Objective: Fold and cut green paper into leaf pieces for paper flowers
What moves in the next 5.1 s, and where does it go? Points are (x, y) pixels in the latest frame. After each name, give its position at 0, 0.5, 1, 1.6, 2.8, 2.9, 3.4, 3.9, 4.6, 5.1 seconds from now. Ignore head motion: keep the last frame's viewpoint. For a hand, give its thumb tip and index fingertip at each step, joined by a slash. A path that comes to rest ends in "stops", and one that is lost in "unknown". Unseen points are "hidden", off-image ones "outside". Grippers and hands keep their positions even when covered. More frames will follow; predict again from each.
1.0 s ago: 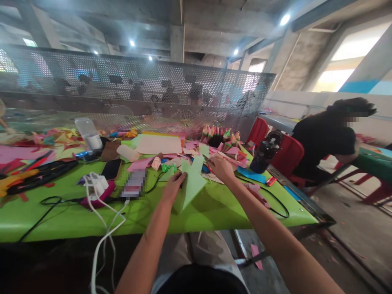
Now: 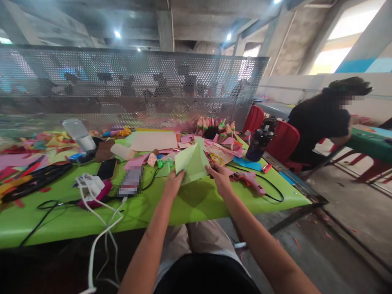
light green paper sheet: (192, 164) (192, 171) (198, 200) (196, 195) (197, 198) (198, 198) (197, 197) (196, 196) (198, 196) (197, 192)
left hand: (186, 171)/(186, 168) (185, 176)/(180, 166) (186, 215)/(201, 208) (188, 201)/(187, 206) (184, 199)/(183, 192) (184, 199)/(183, 192) (185, 199)/(186, 196) (185, 199)/(186, 196) (189, 205)/(201, 201) (197, 225)/(202, 203)
right hand: (206, 167)/(210, 173) (212, 186)/(196, 174) (222, 209)/(206, 207) (209, 191)/(214, 196) (207, 191)/(210, 192) (207, 191)/(210, 193) (208, 190)/(210, 188) (207, 190)/(209, 192) (207, 191)/(209, 192) (206, 198)/(201, 193)

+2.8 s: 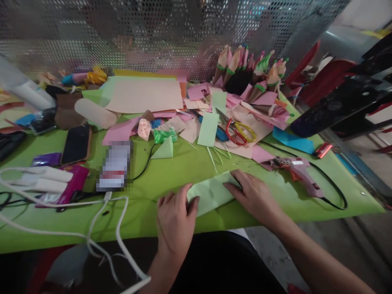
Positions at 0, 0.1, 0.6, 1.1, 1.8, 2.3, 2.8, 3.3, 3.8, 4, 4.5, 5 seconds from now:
light green paper sheet: (212, 193) (213, 193) (212, 194) (210, 192) (213, 191) (213, 188) (214, 190) (211, 194) (205, 198) (206, 202) (203, 205) (207, 199)
left hand: (194, 196)/(192, 186) (193, 196)/(192, 186) (194, 196)/(195, 189) (194, 196)/(196, 190) (201, 206)/(217, 198) (210, 227)/(219, 201) (210, 226)/(220, 200) (183, 235)/(196, 217) (179, 212)/(184, 187) (186, 203)/(188, 180) (194, 204)/(202, 181) (190, 201)/(204, 177)
right hand: (226, 182)/(229, 182) (226, 183)/(229, 183) (227, 182)/(231, 178) (227, 183)/(228, 184) (227, 183)/(228, 183) (230, 206)/(221, 195) (242, 220)/(230, 200) (244, 217)/(232, 200) (215, 201)/(200, 179) (214, 190)/(210, 189) (212, 188)/(213, 192) (225, 183)/(209, 184)

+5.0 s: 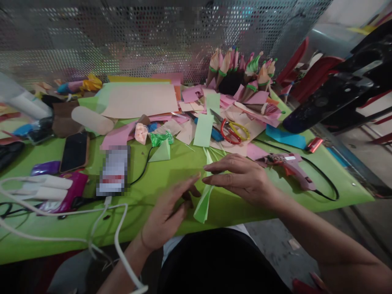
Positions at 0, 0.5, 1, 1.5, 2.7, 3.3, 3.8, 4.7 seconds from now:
light green paper sheet: (204, 198) (208, 209) (212, 199) (210, 194) (209, 185) stops
left hand: (188, 201)/(200, 177) (192, 206)/(208, 178) (186, 216)/(204, 214) (193, 210)/(203, 209) (187, 181)/(186, 185) (186, 180)/(185, 174) (187, 180)/(188, 174) (207, 215)/(217, 191)
right hand: (220, 181)/(205, 184) (224, 184)/(205, 177) (236, 184)/(220, 187) (236, 201)/(225, 199) (231, 183)/(222, 180) stops

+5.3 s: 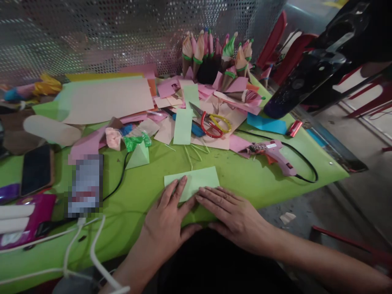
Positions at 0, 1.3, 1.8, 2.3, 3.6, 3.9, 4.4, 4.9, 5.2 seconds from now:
light green paper sheet: (192, 183) (192, 188) (191, 187) (189, 182) (179, 159) (175, 153) (183, 147) stops
left hand: (197, 222)/(198, 191) (171, 229)/(178, 203) (168, 222)/(163, 191) (160, 179)/(152, 154) (158, 165)/(152, 156) (155, 163)/(151, 155) (165, 167)/(161, 163) (176, 178)/(169, 158) (171, 172)/(167, 161)
right hand: (209, 221)/(196, 199) (234, 209)/(220, 198) (208, 192)/(198, 166) (206, 173)/(201, 169) (206, 165)/(198, 159) (201, 166)/(200, 160) (210, 154)/(213, 150) (210, 154)/(214, 147) (210, 157)/(212, 139)

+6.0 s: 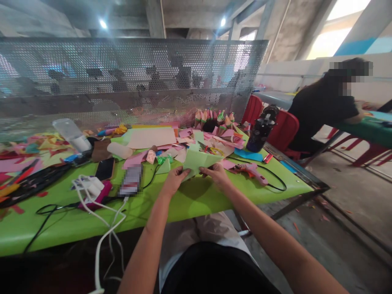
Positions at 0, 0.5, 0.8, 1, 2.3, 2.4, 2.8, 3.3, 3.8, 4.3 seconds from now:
left hand: (193, 170)/(192, 172) (194, 171)/(193, 173) (193, 171)/(192, 173) (194, 171)/(193, 172) (192, 170)/(193, 169) (195, 173)/(194, 171) (195, 177)/(193, 174) (187, 167)/(189, 171) (192, 175)/(191, 177) (183, 169)/(183, 166)
right hand: (198, 169)/(200, 169) (209, 160)/(210, 163) (214, 157)/(213, 163) (203, 164)/(205, 168) (199, 168)/(202, 173) (200, 167)/(203, 172) (205, 163)/(207, 168) (205, 163)/(206, 168) (201, 168)/(202, 166) (206, 173)/(197, 168)

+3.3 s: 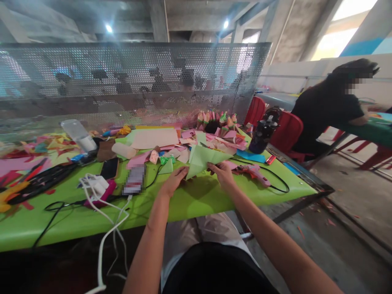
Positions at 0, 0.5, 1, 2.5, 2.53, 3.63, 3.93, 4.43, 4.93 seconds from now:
light green paper sheet: (203, 159) (201, 161) (194, 164) (200, 166) (200, 166) (193, 169) (194, 169) (192, 158) (196, 160)
left hand: (189, 168)/(192, 171) (194, 175)/(194, 178) (185, 170)/(186, 167) unknown
right hand: (207, 164)/(208, 169) (203, 168)/(204, 166) (208, 174)/(199, 168) (206, 167)/(209, 154) (207, 167)/(210, 155) (202, 172)/(201, 167) (203, 167)/(203, 167) (203, 157)/(203, 150) (198, 167)/(198, 168)

